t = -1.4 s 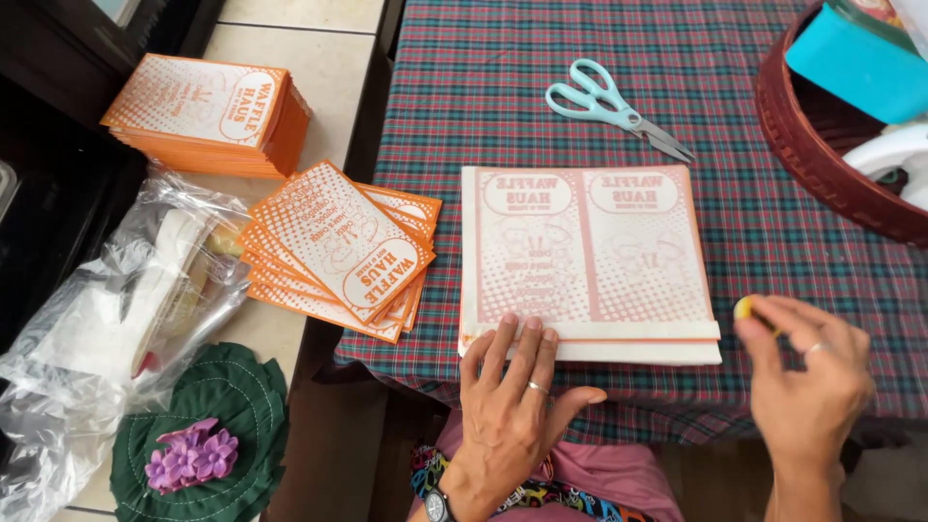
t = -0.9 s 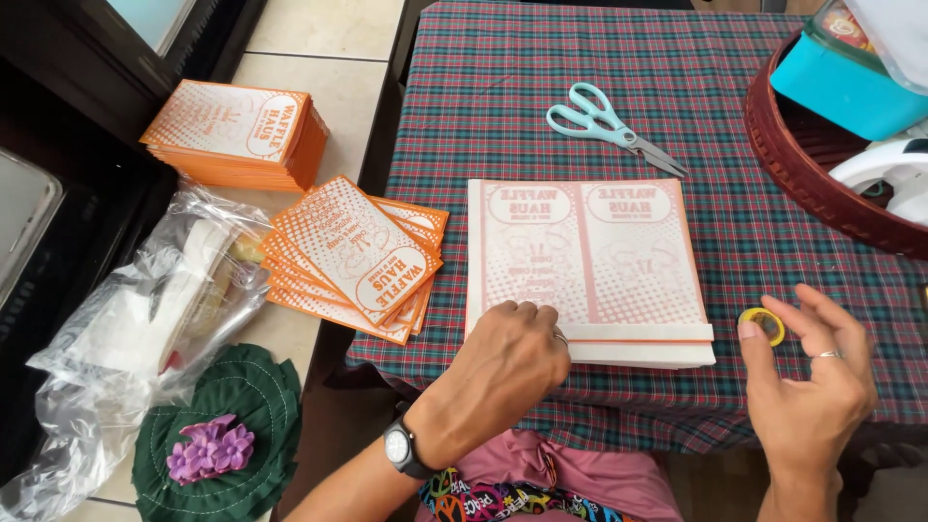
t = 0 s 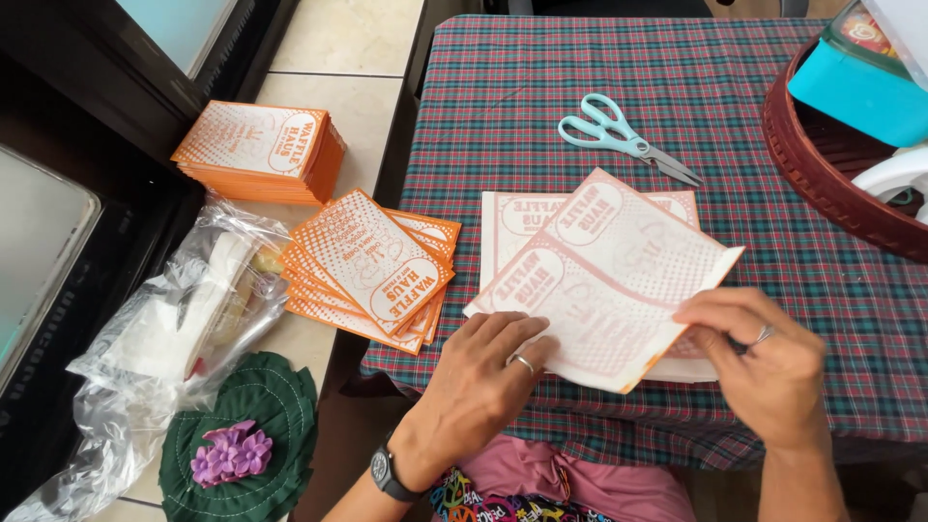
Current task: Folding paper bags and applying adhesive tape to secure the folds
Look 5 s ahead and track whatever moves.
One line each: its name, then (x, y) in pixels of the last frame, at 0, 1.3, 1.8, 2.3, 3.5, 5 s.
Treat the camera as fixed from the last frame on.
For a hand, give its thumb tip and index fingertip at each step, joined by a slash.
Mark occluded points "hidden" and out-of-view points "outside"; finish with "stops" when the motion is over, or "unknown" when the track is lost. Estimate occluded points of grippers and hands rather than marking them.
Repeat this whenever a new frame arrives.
orange and white Waffle Haus paper bag: (606, 278) (590, 250) stops
left hand: (537, 351)/(550, 342) (660, 340)/(645, 350) (660, 337)/(640, 337) (660, 334)/(633, 337) (655, 346)/(632, 336) (529, 339)/(513, 339)
right hand: (685, 321)/(682, 313) (684, 344)/(694, 351) (702, 343)/(701, 341) (697, 342)/(698, 343) (717, 369)/(691, 358) (639, 384)/(630, 351)

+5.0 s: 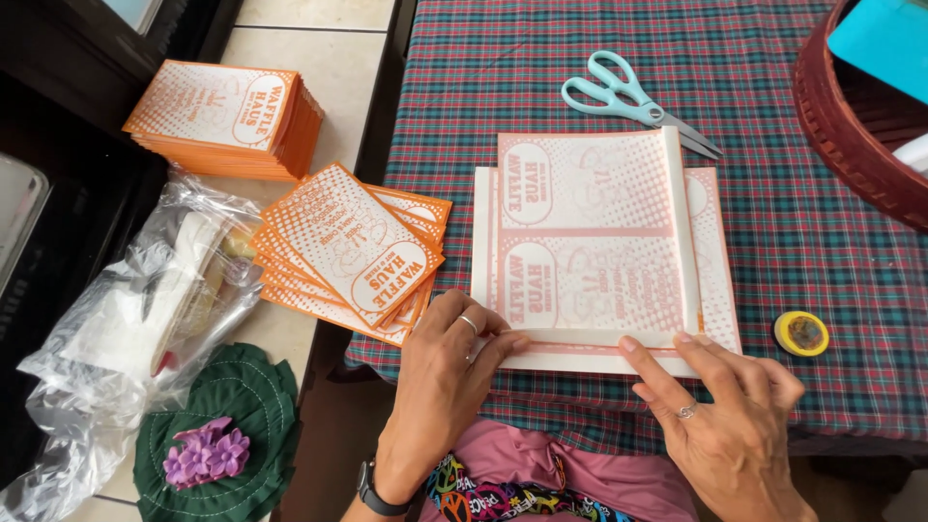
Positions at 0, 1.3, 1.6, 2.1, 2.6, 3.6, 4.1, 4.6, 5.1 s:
small round yellow cap: (800, 334) (800, 334) (800, 334) (800, 334) (800, 334) hidden hidden hidden (609, 357)
left hand: (519, 335)/(502, 334) (524, 334)/(505, 347) (524, 335)/(508, 346) (545, 360)/(555, 331) (565, 377)/(589, 337) (866, 356)/(862, 366) outside (536, 382)/(571, 331) (593, 375)/(608, 328)

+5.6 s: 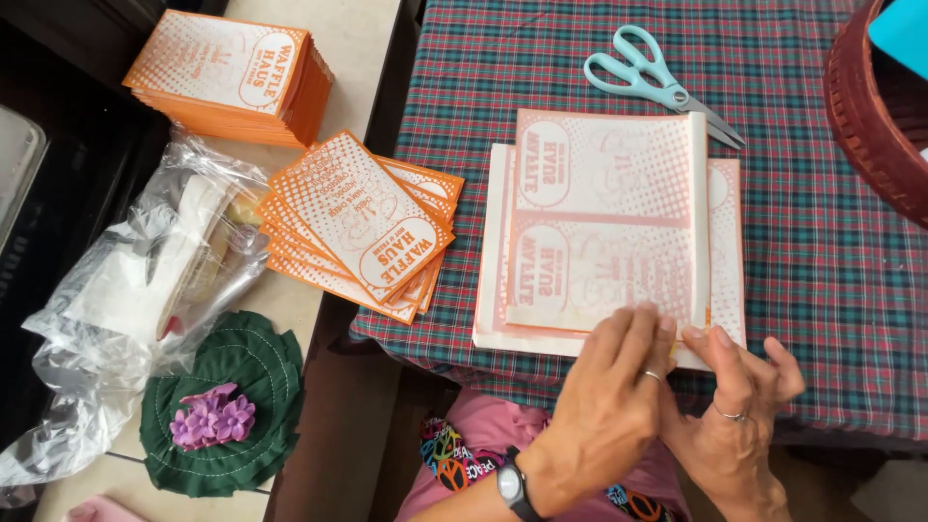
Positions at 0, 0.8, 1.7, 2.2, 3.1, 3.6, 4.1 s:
orange and white Waffle Haus paper bag: (608, 222) (610, 223) (611, 224) (607, 253) (610, 408) (605, 438) (620, 423)
small round yellow cap: (639, 343) (652, 343) (717, 341) (818, 336) stops
left hand: (659, 372)/(665, 320) (634, 384)/(633, 344) (598, 368)/(607, 332) (693, 406)/(698, 386) (685, 454)/(712, 443) (665, 416)/(681, 391) (620, 376)/(617, 379)
right hand: (652, 366)/(716, 338) (668, 404)/(657, 338) (699, 349)/(717, 336) (796, 345)/(826, 327) (707, 429)/(710, 406) (677, 446)/(676, 420) (691, 478)/(685, 463)

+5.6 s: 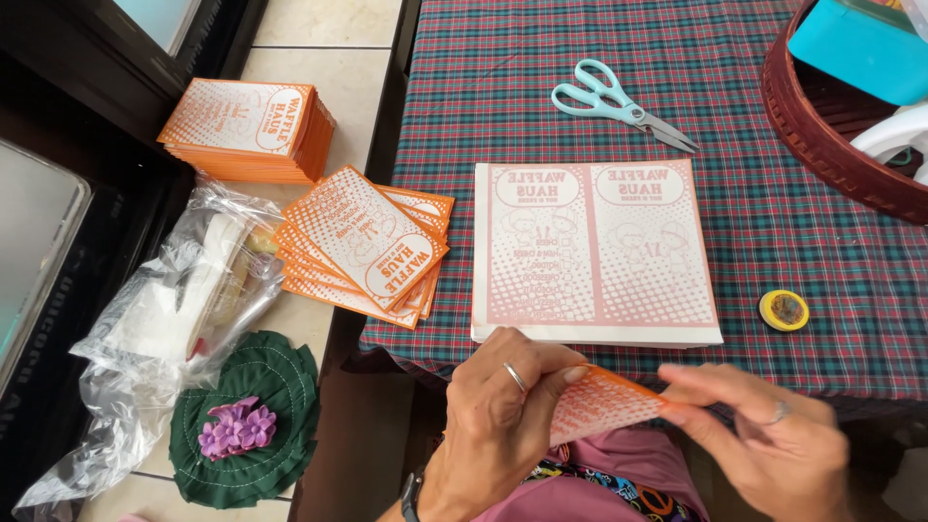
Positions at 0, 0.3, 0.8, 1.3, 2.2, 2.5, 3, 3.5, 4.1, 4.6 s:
orange and white Waffle Haus paper bag: (594, 402) (627, 279) (583, 240) (578, 239) (578, 239) (583, 239) (586, 237) (584, 237) (588, 239) (579, 241)
small round yellow cap: (783, 310) (783, 310) (783, 310) (783, 310) (783, 310) (783, 310) (771, 290) (665, 289) (638, 249) (623, 205)
left hand: (571, 364)/(578, 366) (659, 387)/(687, 415) (550, 332)/(553, 323) (554, 326)/(550, 322) (555, 313)/(561, 286) (554, 312)/(562, 286) (557, 311)/(563, 283) (555, 313)/(561, 284) (544, 326)/(601, 307) (554, 317)/(565, 264)
right hand: (667, 412)/(677, 374) (801, 335)/(806, 329) (640, 323)/(625, 309) (636, 321)/(623, 311) (636, 318)/(625, 312) (756, 287)/(757, 283) (754, 294)/(775, 276) (659, 299)/(663, 277) (624, 268)/(626, 239) (608, 229)/(607, 196)

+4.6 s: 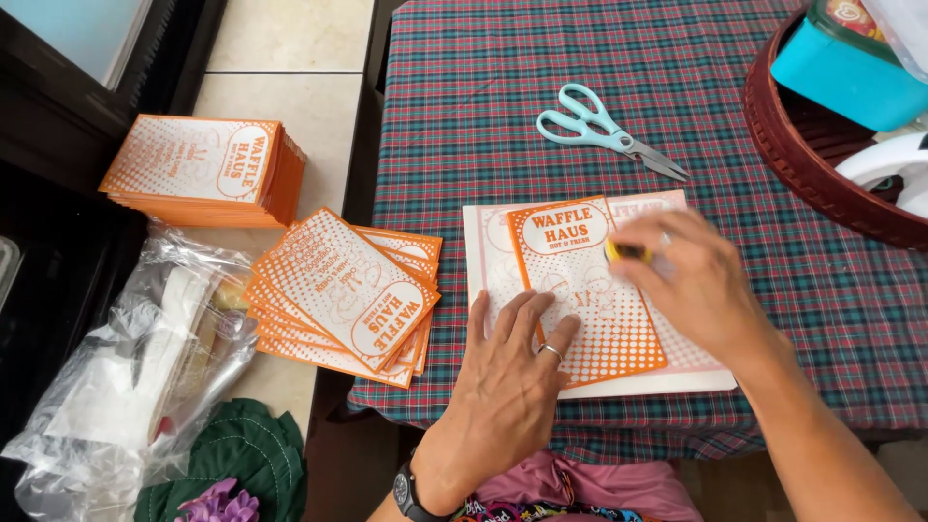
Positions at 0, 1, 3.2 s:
orange and white Waffle Haus paper bag: (586, 293) (586, 292) (355, 272)
small round yellow cap: (628, 251) (709, 343) (824, 331)
left hand: (563, 375)/(573, 319) (562, 373)/(556, 307) (237, 254)/(229, 243)
right hand: (612, 275)/(610, 241) (685, 364)/(693, 334) (790, 330)/(825, 299)

